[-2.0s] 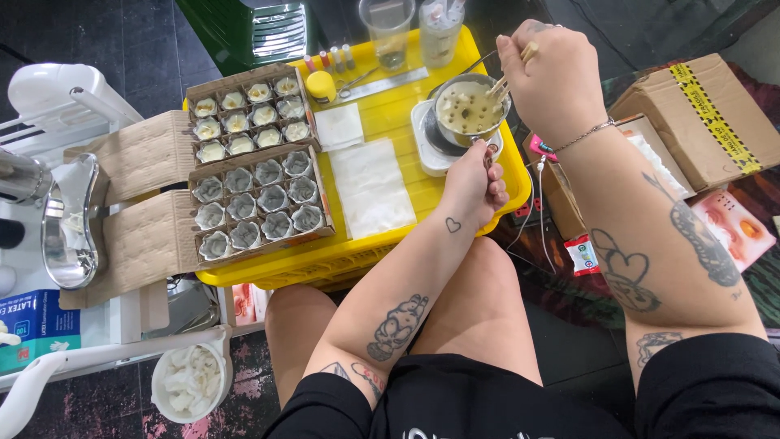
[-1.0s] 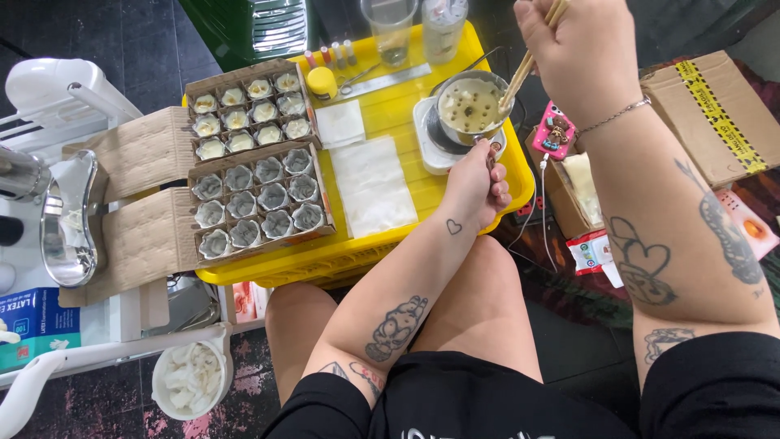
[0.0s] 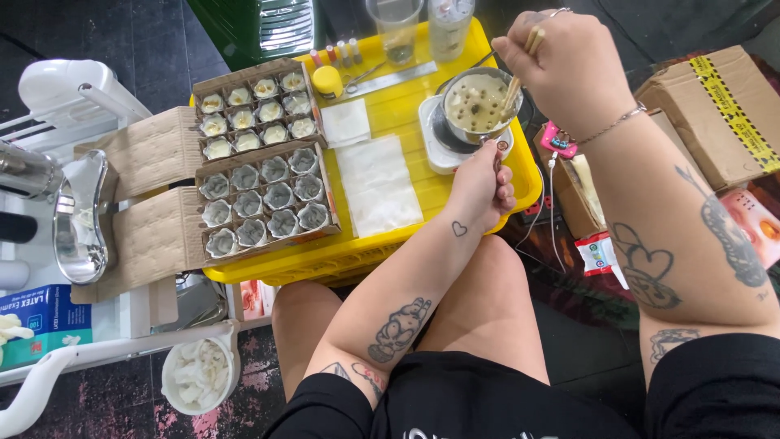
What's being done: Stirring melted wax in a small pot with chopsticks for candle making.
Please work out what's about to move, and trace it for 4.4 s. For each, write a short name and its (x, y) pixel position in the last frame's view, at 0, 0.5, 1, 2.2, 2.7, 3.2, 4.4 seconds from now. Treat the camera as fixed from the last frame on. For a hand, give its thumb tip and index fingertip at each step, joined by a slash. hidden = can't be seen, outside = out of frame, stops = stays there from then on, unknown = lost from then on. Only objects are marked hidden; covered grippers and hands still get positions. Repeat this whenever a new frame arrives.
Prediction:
pair of wooden chopsticks: (520, 73) (513, 78) (517, 57) (490, 62) (471, 75) (507, 76) (521, 75)
right hand: (505, 47)/(524, 58) (487, 79)/(500, 73) (496, 43)/(500, 45) (472, 48)/(479, 49) (446, 68)/(455, 60) (498, 64)/(499, 63) (513, 72)/(518, 71)

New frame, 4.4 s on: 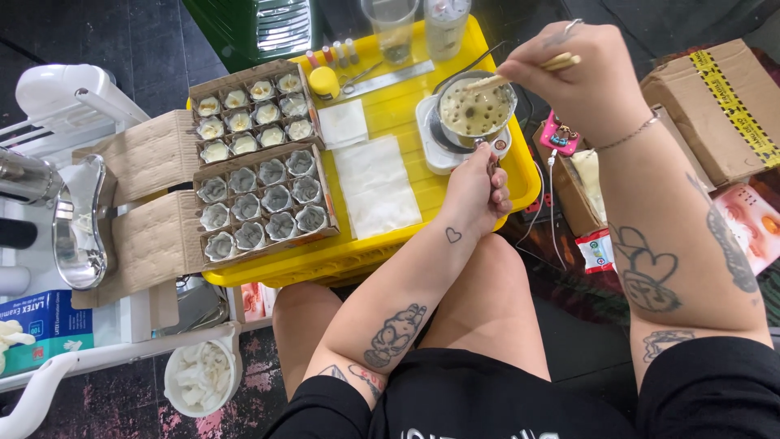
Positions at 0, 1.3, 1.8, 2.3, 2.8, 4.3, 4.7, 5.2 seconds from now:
pair of wooden chopsticks: (518, 73) (501, 96) (531, 91) (541, 86) (559, 77) (548, 81) (486, 82) (496, 72)
right hand: (511, 70)/(515, 70) (479, 110)/(479, 98) (520, 106)/(516, 86) (534, 89)/(538, 67) (584, 65)/(600, 59) (553, 70)/(559, 69) (474, 83)/(477, 82) (479, 69)/(485, 59)

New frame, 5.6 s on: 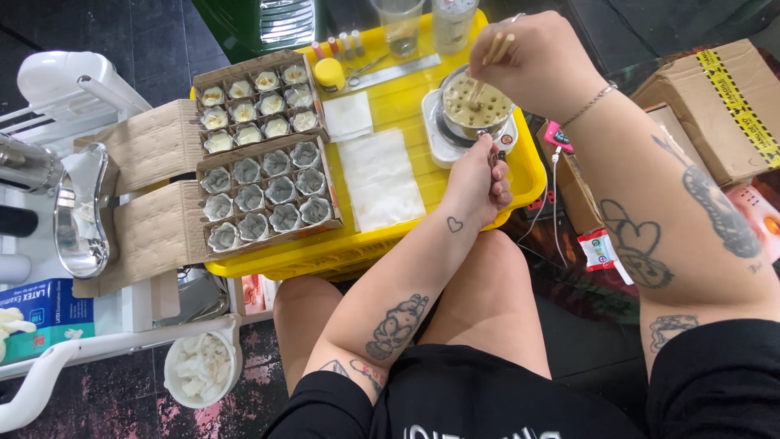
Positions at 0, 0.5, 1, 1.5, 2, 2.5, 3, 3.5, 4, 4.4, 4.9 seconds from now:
pair of wooden chopsticks: (489, 68) (501, 65) (505, 68) (514, 63) (527, 68) (519, 75) (515, 74) (511, 85) (542, 65) (516, 63) (501, 50)
right hand: (476, 69)/(481, 67) (482, 64)/(493, 60) (493, 66)/(497, 64) (503, 61)/(509, 55) (520, 69)/(528, 69) (513, 77)/(511, 74) (513, 74)/(506, 70) (506, 88)/(498, 84) (540, 69)/(538, 67) (509, 71)/(506, 72) (494, 55)/(496, 53)

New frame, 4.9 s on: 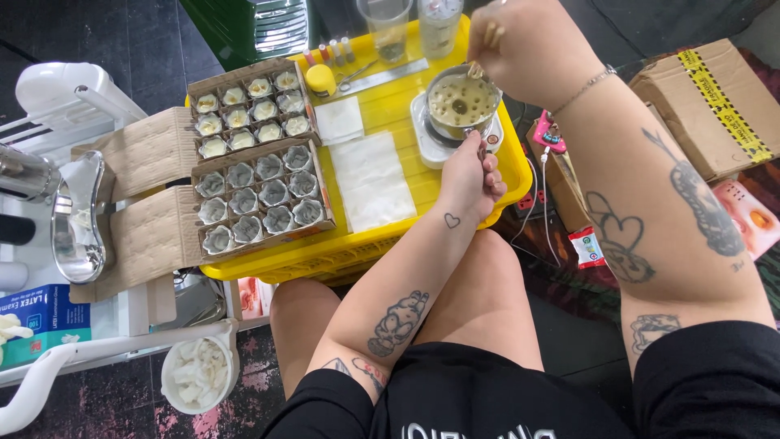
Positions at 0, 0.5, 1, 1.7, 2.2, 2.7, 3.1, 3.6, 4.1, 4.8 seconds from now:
pair of wooden chopsticks: (484, 52) (491, 52) (501, 56) (502, 58) (502, 69) (502, 74) (502, 74) (519, 50) (509, 65) (501, 63)
right hand: (477, 57)/(478, 56) (492, 47)/(483, 47) (503, 49)/(494, 50) (504, 51)/(493, 53) (498, 58)/(489, 60) (498, 61)/(488, 64) (498, 65)/(487, 65) (514, 50)/(502, 44) (509, 73)/(506, 72) (501, 49)/(490, 50)

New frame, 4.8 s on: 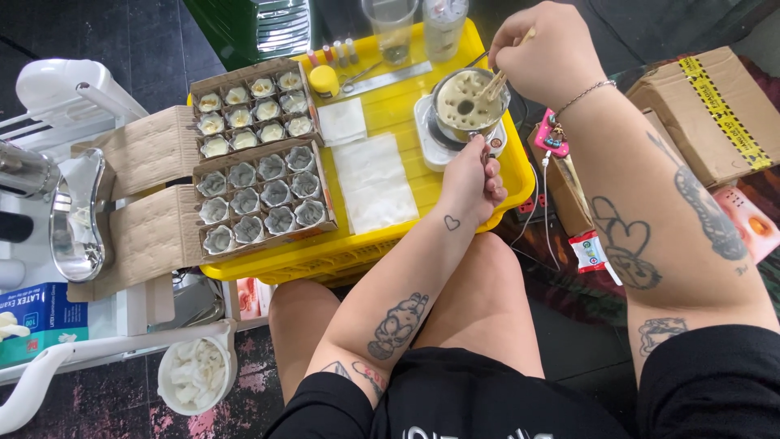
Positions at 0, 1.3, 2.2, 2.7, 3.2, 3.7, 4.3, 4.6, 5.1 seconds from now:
pair of wooden chopsticks: (506, 67) (495, 81) (471, 71) (492, 61) (511, 56) (509, 46) (510, 51) (509, 55) (503, 58)
right hand: (506, 53)/(496, 54) (470, 84)/(486, 84) (452, 78)/(464, 63) (477, 46)/(497, 40) (508, 30)/(521, 42) (501, 21)/(510, 31) (486, 13)/(499, 42) (485, 15)/(492, 39) (480, 17)/(500, 46)

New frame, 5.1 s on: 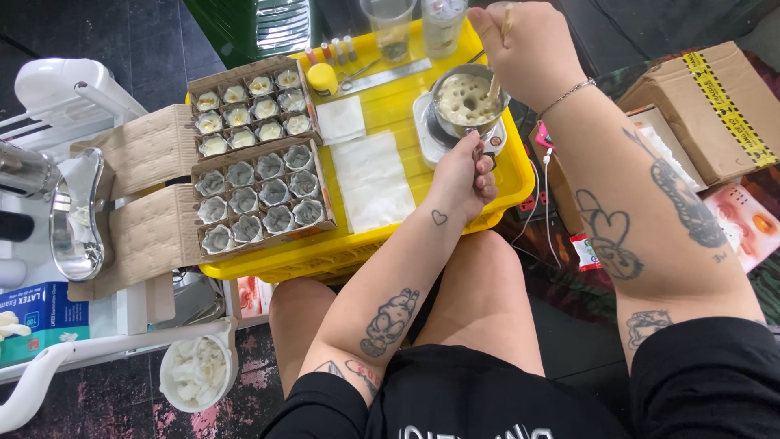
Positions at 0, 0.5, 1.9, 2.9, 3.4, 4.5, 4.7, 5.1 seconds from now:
pair of wooden chopsticks: (501, 55) (496, 63) (487, 42) (476, 69) (462, 47) (460, 65) (450, 61) (478, 52)
right hand: (477, 14)/(498, 43) (481, 15)/(492, 45) (473, 27)/(463, 17) (454, 37)/(440, 44) (442, 35)/(430, 20) (430, 53)/(423, 59) (426, 59)/(419, 58) (465, 40)/(451, 27)

